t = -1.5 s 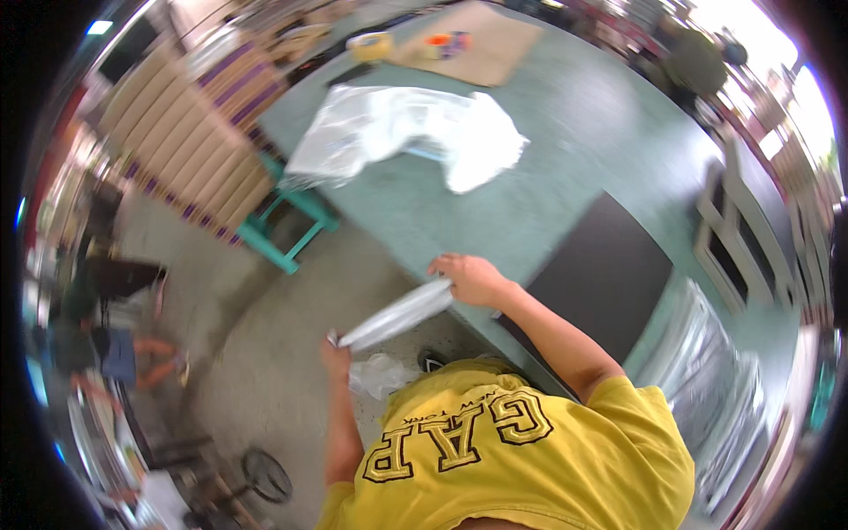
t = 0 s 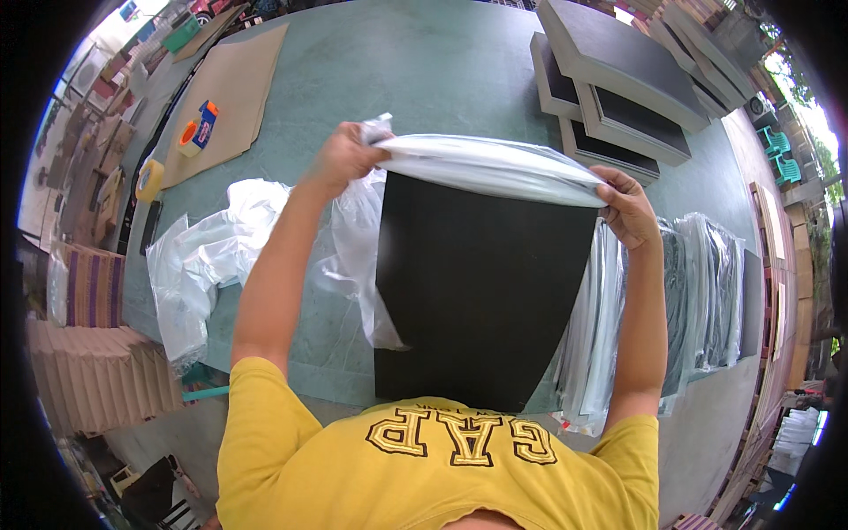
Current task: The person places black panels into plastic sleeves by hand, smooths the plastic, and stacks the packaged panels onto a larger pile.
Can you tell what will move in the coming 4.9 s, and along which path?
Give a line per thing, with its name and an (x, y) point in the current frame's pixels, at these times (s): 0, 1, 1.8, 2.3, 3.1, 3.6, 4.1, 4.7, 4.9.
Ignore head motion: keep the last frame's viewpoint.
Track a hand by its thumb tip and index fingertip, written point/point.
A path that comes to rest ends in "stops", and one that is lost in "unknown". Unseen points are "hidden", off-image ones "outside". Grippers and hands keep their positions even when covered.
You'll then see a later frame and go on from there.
black panel with pale back: (477, 285) (465, 309) (430, 314) (402, 312) (424, 318) (389, 330) (413, 323) (387, 324) (398, 325)
clear plastic sleeve: (490, 168) (469, 255) (423, 297) (400, 295) (421, 302) (386, 312) (409, 304) (387, 318) (398, 322)
clear plastic sleeve: (355, 252) (320, 338) hidden hidden hidden hidden hidden hidden hidden
left hand: (389, 152)/(395, 141) (387, 289)/(390, 274) (363, 399)/(365, 395) (354, 414)/(358, 412) (346, 389)/(340, 383) (341, 421)/(344, 408) (354, 418)/(351, 411) (355, 401)/(352, 394) (366, 396)/(366, 386)
right hand: (597, 185)/(589, 171) (547, 331)/(542, 297) (442, 406)/(443, 375) (520, 401)/(518, 383) (511, 375)/(505, 340) (450, 418)/(444, 399) (510, 361)/(502, 346) (453, 421)/(448, 397) (425, 412)/(409, 394)

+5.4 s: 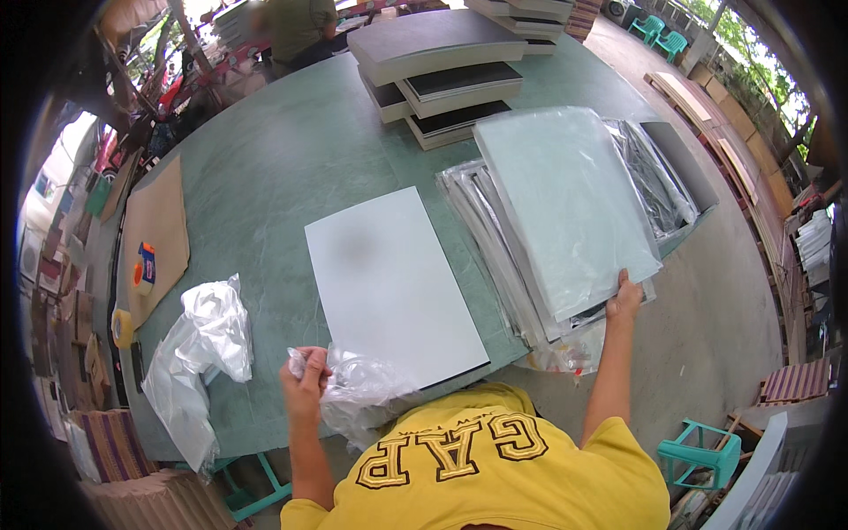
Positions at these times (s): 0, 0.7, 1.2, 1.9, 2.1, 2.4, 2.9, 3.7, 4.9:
black panel with pale back: (567, 205) (556, 226) stops
clear plastic sleeve: (567, 205) (556, 226) stops
clear plastic sleeve: (358, 387) (361, 361) (354, 326) (378, 322) (397, 323) (398, 317) (394, 317) (334, 283) (394, 291)
left hand: (317, 351)/(321, 355) (315, 273)/(307, 264) (253, 290)/(253, 286) (415, 320)/(407, 310) (427, 333)/(418, 317) (419, 329)/(412, 320) (385, 303)/(380, 316) (286, 310)/(287, 312) (338, 370)/(327, 358)
right hand: (620, 267)/(627, 263) (366, 354)/(351, 344) (391, 301)/(379, 291) (464, 268)/(436, 292) (439, 267)/(439, 294) (432, 290)/(436, 294) (411, 260)/(412, 294) (398, 255)/(396, 262) (474, 299)/(475, 291)

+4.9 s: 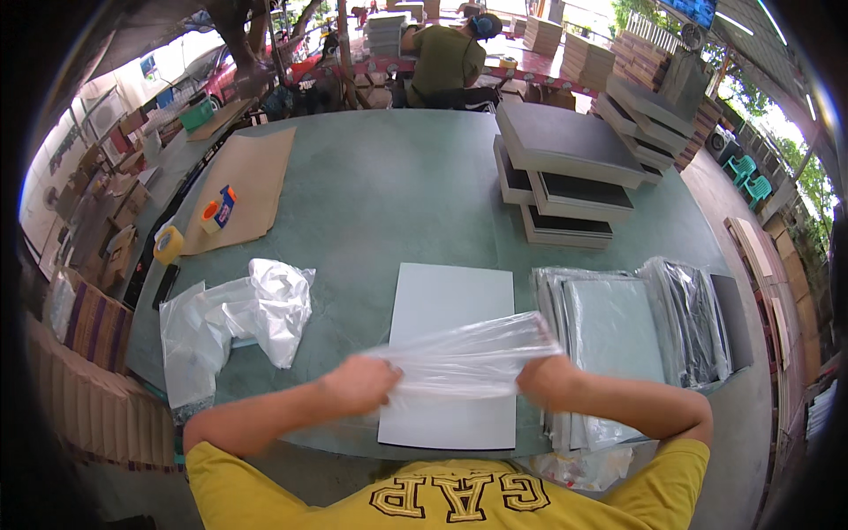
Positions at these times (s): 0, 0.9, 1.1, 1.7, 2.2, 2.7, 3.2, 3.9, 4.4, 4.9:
black panel with pale back: (450, 351) (454, 354) (455, 333) (448, 353) (459, 367) (488, 349) (622, 348) stops
clear plastic sleeve: (464, 355) (461, 282) (459, 257) (450, 340) (460, 368) (487, 348) (622, 348) stops
clear plastic sleeve: hidden hidden hidden hidden hidden hidden hidden hidden (248, 265) (397, 327)
left hand: (392, 403)/(386, 389) (392, 261)/(405, 251) (382, 243)/(392, 237) (439, 407)/(438, 389) (377, 433)/(377, 414) (442, 431)/(454, 424) outside (273, 315)/(267, 304) (220, 255)/(221, 254) (439, 339)/(428, 308)
right hand: (534, 391)/(537, 384) (535, 277)/(523, 266) (542, 260)/(532, 249) (446, 413)/(444, 379) (525, 435)/(525, 405) (497, 443)/(505, 415) (652, 401)/(653, 405) (663, 372)/(682, 368) (536, 325)/(534, 315) (456, 355)/(451, 352)

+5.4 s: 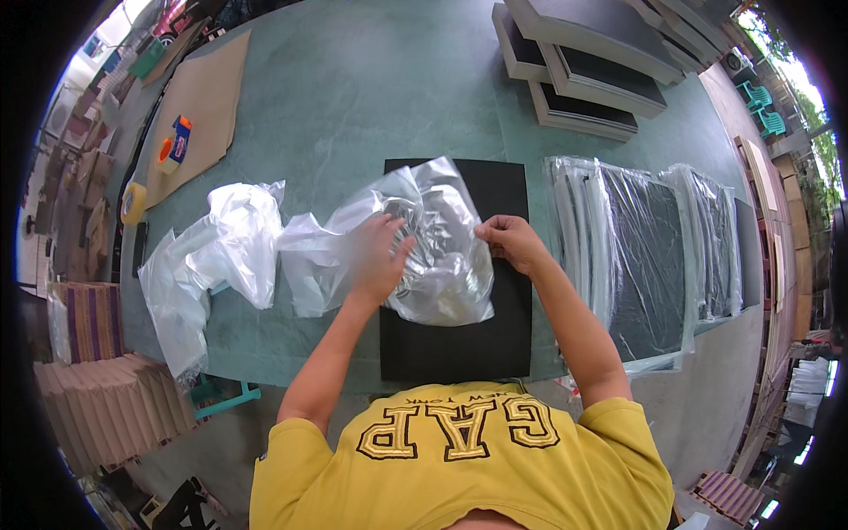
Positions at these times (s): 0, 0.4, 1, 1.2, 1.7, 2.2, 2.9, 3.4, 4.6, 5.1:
black panel with pale back: (456, 272) (456, 272) (456, 272) (456, 272) (456, 272) (456, 272) (456, 272) (456, 272) (463, 250) (452, 265)
clear plastic sleeve: (404, 245) (415, 266) (420, 357) (433, 343) (438, 318) (502, 298) (512, 293) (470, 245) (465, 152) (450, 237)
clear plastic sleeve: hidden hidden hidden hidden hidden hidden (369, 255) (357, 188) (334, 245) (309, 356)
left hand: (413, 241)/(403, 221) (423, 261)/(420, 260) (446, 324)/(437, 320) (404, 307)/(394, 304) (410, 280)/(402, 279) (517, 307)/(512, 286) (431, 368)/(420, 359) (382, 302)/(369, 288) (355, 157)/(370, 145) (423, 323)/(404, 303)
right hand: (478, 232)/(480, 235) (520, 229)/(500, 232) (505, 286)/(489, 297) (541, 273)/(522, 288) (580, 273)/(561, 288) (547, 298)/(552, 238) (537, 302)/(538, 285) (560, 265)/(554, 250) (578, 157)/(571, 159) (499, 327)/(517, 293)

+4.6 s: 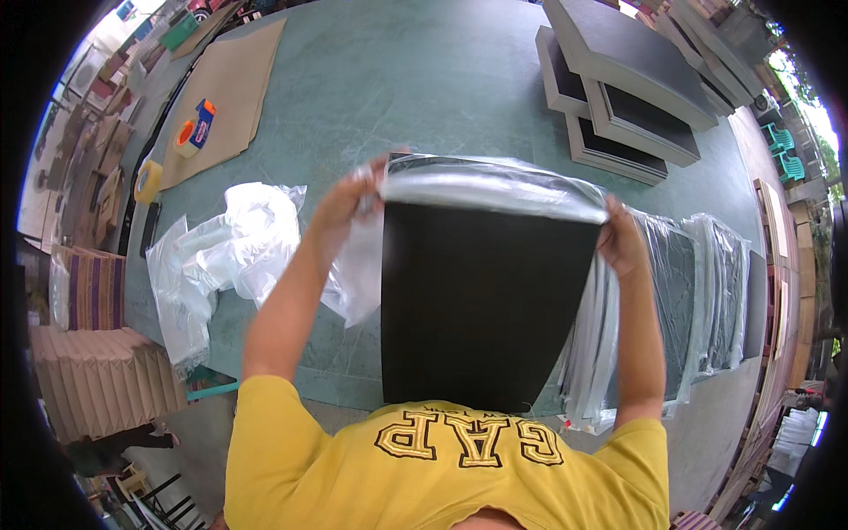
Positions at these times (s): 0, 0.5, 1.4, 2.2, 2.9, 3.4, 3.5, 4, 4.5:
black panel with pale back: (480, 289) (466, 299) (475, 301) (648, 312) stops
clear plastic sleeve: (493, 188) (468, 269) (474, 298) (647, 310) (653, 317) stops
clear plastic sleeve: (352, 272) (314, 373) (295, 393) (380, 416) (445, 318) (450, 331) (447, 331) (454, 346) (383, 394)
left hand: (382, 184)/(398, 172) (431, 353)/(415, 331) (382, 402)/(382, 395) (383, 358)/(387, 347) (489, 267)/(483, 252) (467, 305)/(465, 276) (459, 298)/(458, 273) (366, 346)/(364, 349) (392, 395)/(387, 387)
right hand: (605, 206)/(597, 207) (505, 365)/(526, 333) (532, 424)/(536, 396) (648, 385)/(655, 383) (554, 302)/(513, 295) (527, 360)/(523, 358) (523, 365)/(521, 359) (560, 331)/(551, 332) (388, 367)/(393, 378)

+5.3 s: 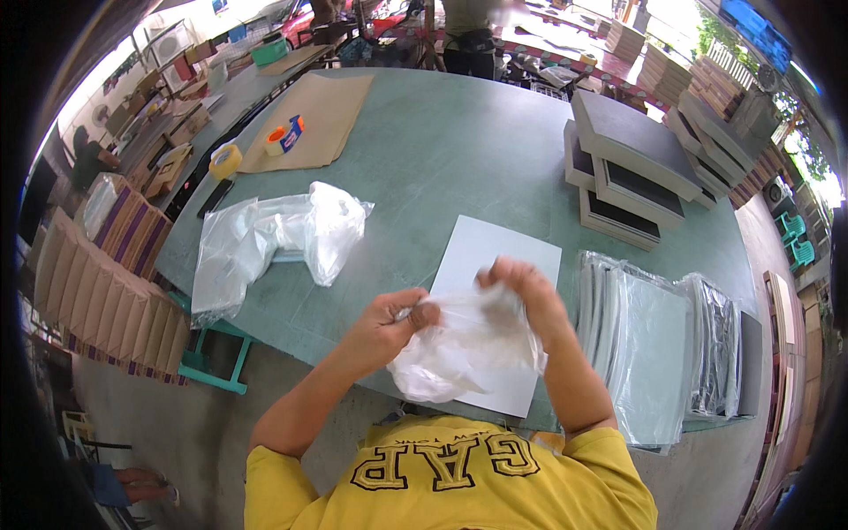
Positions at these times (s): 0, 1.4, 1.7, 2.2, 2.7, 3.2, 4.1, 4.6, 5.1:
black panel with pale back: (493, 311) (493, 311) (493, 311) (487, 326) (489, 321) (509, 299) (484, 323) (674, 346) (647, 360)
clear plastic sleeve: (461, 344) (484, 283) (494, 285) (508, 254) (498, 276) (518, 276) (484, 322) (674, 346) (647, 360)
clear plastic sleeve: hidden (418, 199) (387, 258) (398, 293) (361, 329) (366, 314) (362, 362) (388, 374) (364, 330)
left hand: (434, 309)/(436, 317) (420, 269)/(421, 262) (405, 300)/(398, 294) (444, 227)/(460, 218) (416, 303)/(420, 305) (485, 326)/(476, 305) (375, 370)/(379, 366) (422, 368)/(433, 367) (334, 243)/(341, 245)
right hand: (496, 280)/(476, 290) (542, 318)/(544, 315) (567, 236)/(568, 222) (573, 265)/(566, 251) (557, 349)/(554, 352) (485, 330)/(506, 293) (517, 443)/(531, 424) (671, 422)/(677, 423) (658, 424)/(675, 433)

